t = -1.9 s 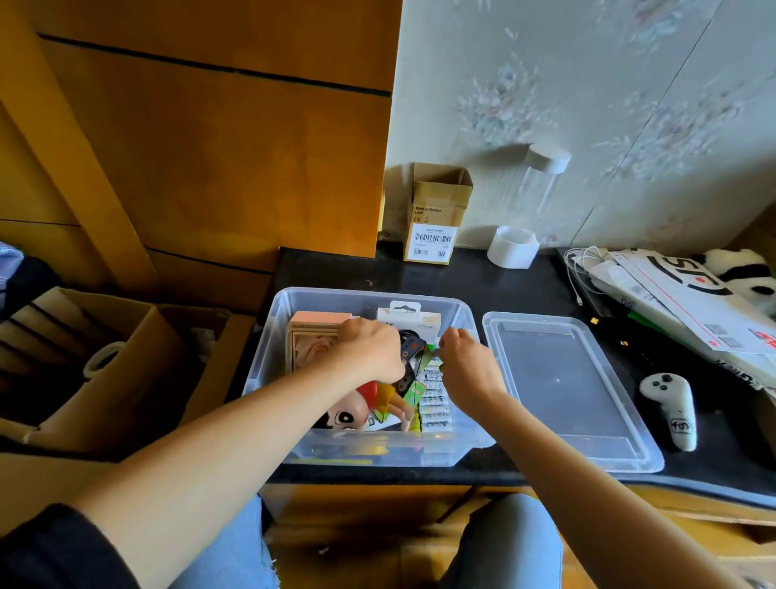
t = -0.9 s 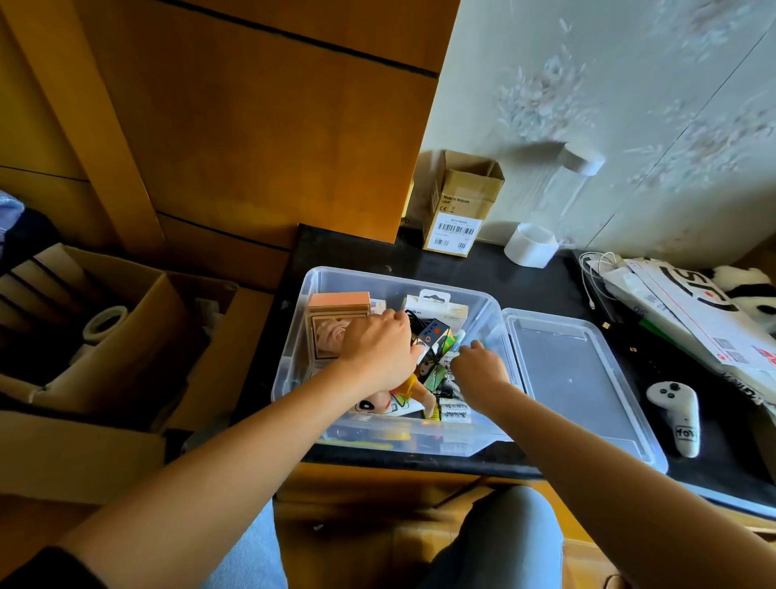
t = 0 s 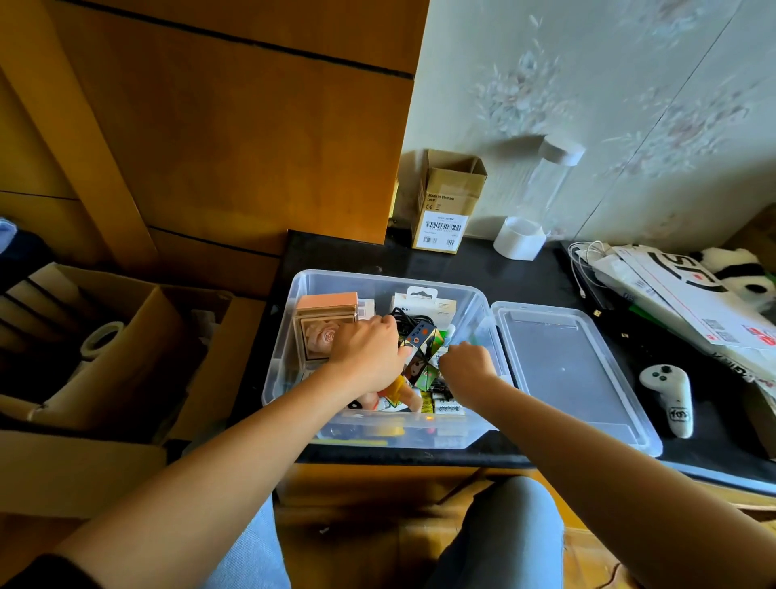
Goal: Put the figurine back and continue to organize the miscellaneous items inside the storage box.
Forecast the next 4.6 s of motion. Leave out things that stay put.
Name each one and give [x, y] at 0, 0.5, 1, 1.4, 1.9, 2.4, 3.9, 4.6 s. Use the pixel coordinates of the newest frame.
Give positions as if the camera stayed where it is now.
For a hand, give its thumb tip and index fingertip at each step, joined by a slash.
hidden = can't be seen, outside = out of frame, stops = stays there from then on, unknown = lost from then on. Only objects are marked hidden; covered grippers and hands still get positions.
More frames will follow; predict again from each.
right hand: [460, 371]/[452, 363] [467, 369]/[452, 366] [444, 370]/[443, 372] [464, 372]/[460, 366] [468, 364]/[455, 364] [464, 373]/[454, 366] [444, 379]/[448, 376] [460, 384]/[450, 374]

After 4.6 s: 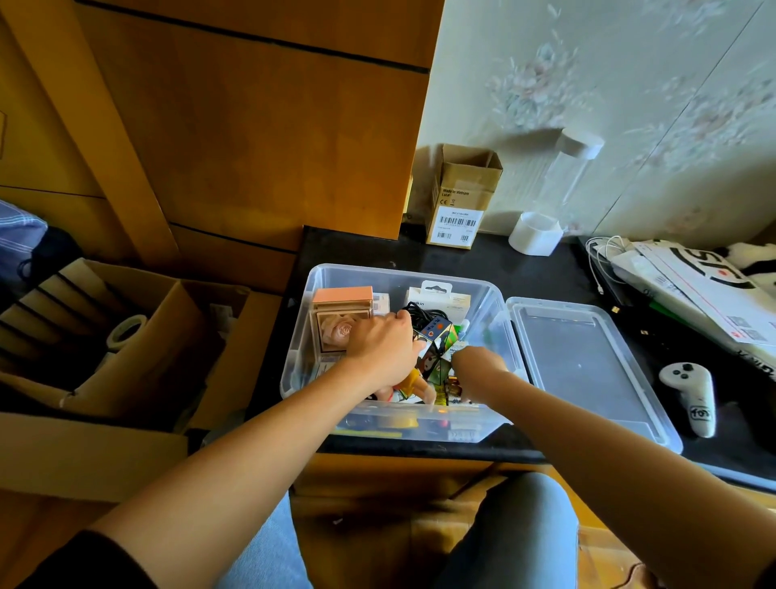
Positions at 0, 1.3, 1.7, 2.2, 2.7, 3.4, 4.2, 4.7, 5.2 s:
small blue cartoon box: [433, 339] [433, 337] [433, 329] [442, 339] [439, 335] [467, 385] stops
pink rose display box: [341, 318] [341, 318] [341, 318] [341, 318] [341, 318] [349, 320] [349, 312] [355, 302] [341, 320]
left hand: [423, 331]/[399, 317] [424, 331]/[399, 321] [427, 335]/[409, 323] [442, 337]/[434, 318] [442, 338]/[438, 316] [355, 338]/[351, 289] [368, 332]/[358, 277] [369, 310]/[351, 264] [361, 345]/[355, 283]
right hand: [473, 378]/[464, 368] [463, 362]/[458, 357] [466, 342]/[448, 337] [457, 323]/[451, 328] [447, 338]/[443, 340] [415, 329]/[399, 334] [444, 343]/[456, 352] [423, 314]/[414, 317] [371, 324]/[378, 286]

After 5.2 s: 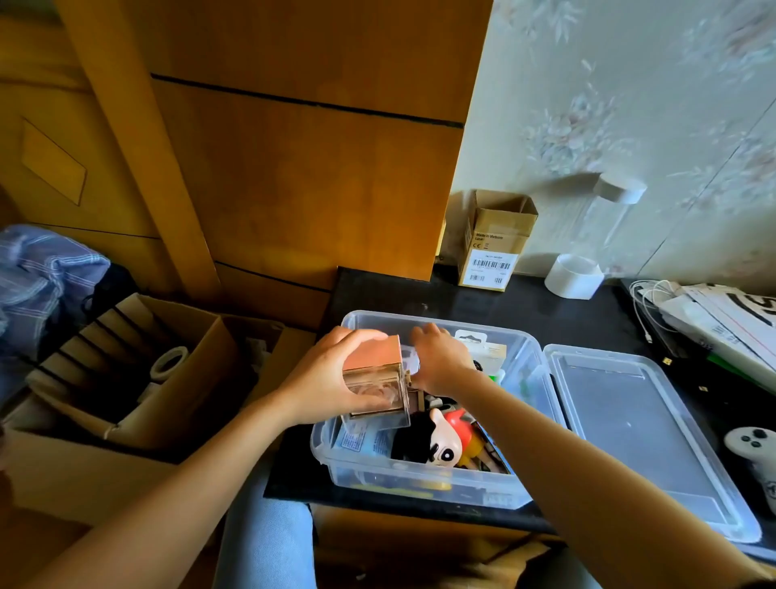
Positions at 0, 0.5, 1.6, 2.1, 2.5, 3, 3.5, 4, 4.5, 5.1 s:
Q88 product box: [411, 359] [473, 351] [523, 357] [515, 355] [499, 371] [473, 373] [478, 372] [504, 370] stops
coiled black cable: [468, 384] [468, 384] [491, 388] [495, 393] [487, 393] [422, 397] [394, 423] [447, 416] stops
grey cylindrical gadget: hidden hidden hidden hidden hidden hidden hidden hidden [468, 401] [460, 386]
left hand: [393, 401]/[388, 335] [413, 381]/[411, 342] [440, 378]/[451, 363] [436, 378]/[441, 388] [434, 385]/[461, 366] [388, 370]/[399, 372] [374, 433]/[388, 365] [439, 396]/[430, 401] [449, 411]/[446, 406] [457, 411]/[460, 397]
right hand: [402, 372]/[410, 333] [499, 327]/[499, 324] [537, 354]/[552, 323] [515, 359]/[533, 329] [493, 371]/[509, 347] [478, 373]/[493, 347] [485, 374]/[497, 345] [520, 378]/[518, 339] [520, 368]/[523, 335] [524, 367]/[528, 336]

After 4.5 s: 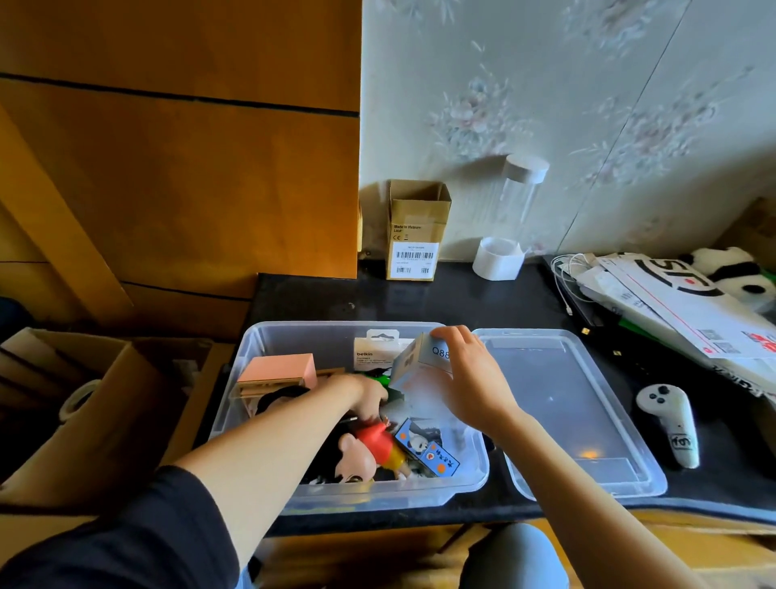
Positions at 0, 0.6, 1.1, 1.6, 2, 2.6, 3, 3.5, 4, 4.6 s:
Q88 product box: [421, 367] [420, 365] [388, 375] [389, 367] [384, 369] stops
grey cylindrical gadget: [390, 401] [375, 389] [366, 386] [376, 394] [388, 404] [389, 404] [384, 404] [388, 401] [389, 402] [377, 418]
left hand: [370, 415]/[369, 409] [374, 415]/[376, 400] [367, 414]/[369, 392] [379, 415]/[378, 375] [370, 406]/[381, 386] [372, 398]/[367, 408] [391, 388]/[383, 390] [393, 389]/[378, 401] [395, 389]/[381, 398] [377, 430]/[363, 408]
right hand: [431, 363]/[432, 328] [434, 361]/[436, 329] [386, 373]/[378, 341] [412, 370]/[409, 357] [414, 391]/[400, 385] [412, 408]/[408, 412] [400, 401]/[402, 426] [413, 407]/[404, 428] [419, 410]/[410, 418] [415, 414]/[426, 410]

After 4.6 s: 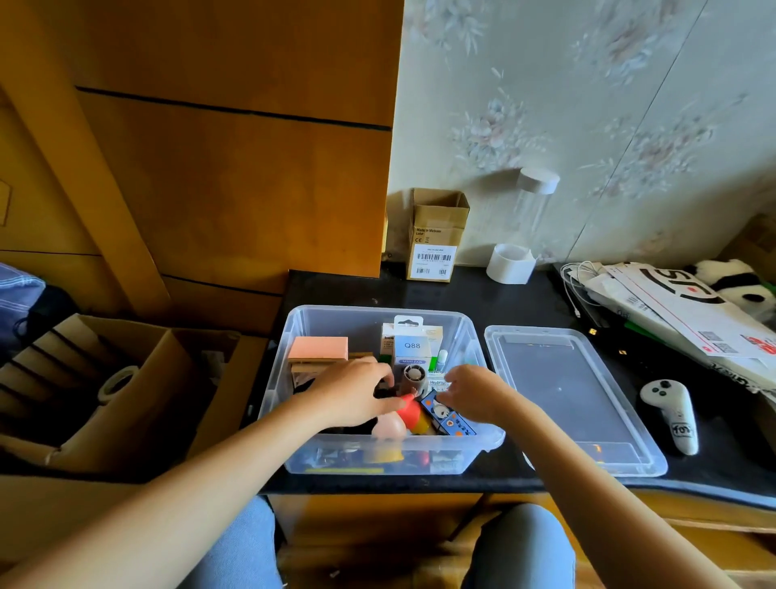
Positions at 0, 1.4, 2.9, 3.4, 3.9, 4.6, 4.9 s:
cartoon boy figurine: [394, 420] [386, 361] [323, 312] [307, 312] [323, 324] stops
small blue cartoon box: [446, 415] [449, 389] [442, 383] stops
wooden picture frame: [361, 358] hidden [368, 366] [386, 360] [423, 331] [419, 348] [419, 348]
left hand: [407, 396]/[393, 380] [402, 384]/[387, 347] [331, 329]/[313, 295] [315, 319]/[293, 293] [341, 342]/[322, 309] [351, 360]/[358, 299] [384, 362]/[398, 332]
right hand: [439, 387]/[447, 387] [462, 357]/[447, 342] [355, 383]/[353, 389] [392, 362]/[394, 364] [450, 323]/[451, 340] [451, 339]/[451, 346] [455, 319]/[433, 343]

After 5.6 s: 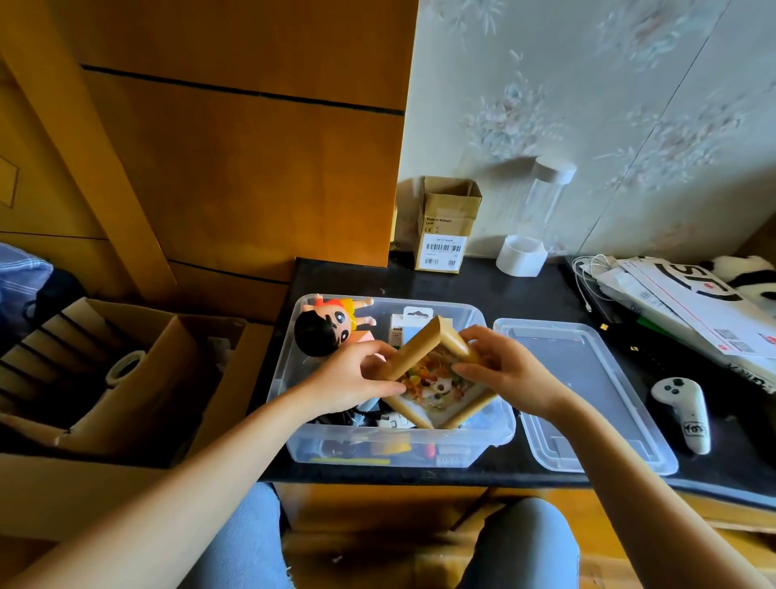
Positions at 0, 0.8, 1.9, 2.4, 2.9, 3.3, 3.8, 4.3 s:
wooden picture frame: [436, 374] [401, 356] [393, 357] [388, 365] [400, 396] [405, 405] [408, 411] [416, 421]
left hand: [409, 385]/[408, 361] [381, 359]/[383, 341] [375, 362]/[376, 338] [369, 366]/[371, 342] [382, 394]/[387, 373] [392, 404]/[398, 379] [392, 412]/[389, 410] [404, 424]/[418, 413]
right hand: [452, 363]/[450, 349] [461, 332]/[458, 352] [386, 434]/[380, 448] [415, 430]/[402, 441] [448, 411]/[432, 416] [461, 401]/[444, 413] [424, 382]/[430, 398] [395, 401]/[399, 426]

